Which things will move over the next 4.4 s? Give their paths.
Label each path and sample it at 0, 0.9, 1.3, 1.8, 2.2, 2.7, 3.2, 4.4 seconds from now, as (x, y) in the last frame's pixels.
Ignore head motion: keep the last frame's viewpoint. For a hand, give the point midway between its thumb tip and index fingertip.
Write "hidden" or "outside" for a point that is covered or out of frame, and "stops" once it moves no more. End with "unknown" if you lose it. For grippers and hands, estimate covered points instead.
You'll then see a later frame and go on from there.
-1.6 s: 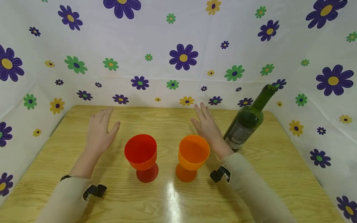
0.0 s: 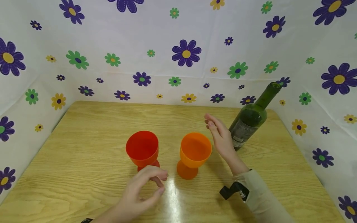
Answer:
left hand: (167, 179) (186, 163) (191, 156) (194, 155) (196, 155) stops
right hand: (208, 119) (211, 126) (219, 128) (240, 129) (263, 125) (252, 125) (245, 124) (243, 121)

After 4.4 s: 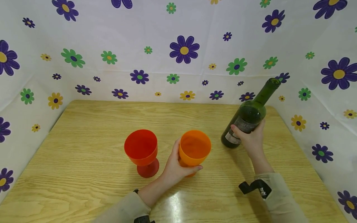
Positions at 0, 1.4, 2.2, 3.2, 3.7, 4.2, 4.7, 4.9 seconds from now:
green glass wine bottle: (249, 116) (241, 130) (239, 137) (243, 136) (245, 133) stops
right hand: (242, 118) (239, 130) (237, 135) (241, 133) (244, 132) stops

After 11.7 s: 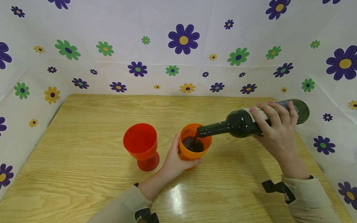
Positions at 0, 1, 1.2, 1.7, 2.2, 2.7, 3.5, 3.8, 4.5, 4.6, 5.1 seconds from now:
green glass wine bottle: (251, 121) (250, 122) (249, 123) (248, 125) (248, 127) (246, 130) (245, 132) (244, 132) (241, 132) (242, 132) (247, 132)
left hand: (196, 144) (196, 143) (196, 143) (196, 143) (196, 143) (196, 143) (197, 144) (197, 143) (192, 142) (191, 142) (186, 146)
right hand: (251, 121) (249, 122) (249, 122) (248, 125) (247, 127) (246, 130) (244, 132) (244, 133) (242, 131) (242, 132) (244, 134)

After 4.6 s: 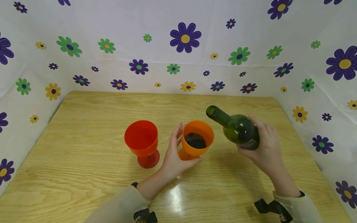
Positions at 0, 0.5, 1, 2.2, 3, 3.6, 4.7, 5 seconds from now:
green glass wine bottle: (242, 131) (247, 130) (247, 129) (229, 113) (212, 108) (204, 107) (197, 106) (196, 106)
red plastic goblet: (143, 144) (143, 144) (143, 144) (143, 144) (144, 143) (148, 142) (153, 142) (154, 142)
left hand: (192, 140) (187, 143) (181, 154) (141, 140) (148, 138) (152, 137) (157, 138) (157, 137)
right hand: (242, 130) (245, 133) (245, 132) (228, 115) (213, 110) (203, 108) (197, 107) (196, 107)

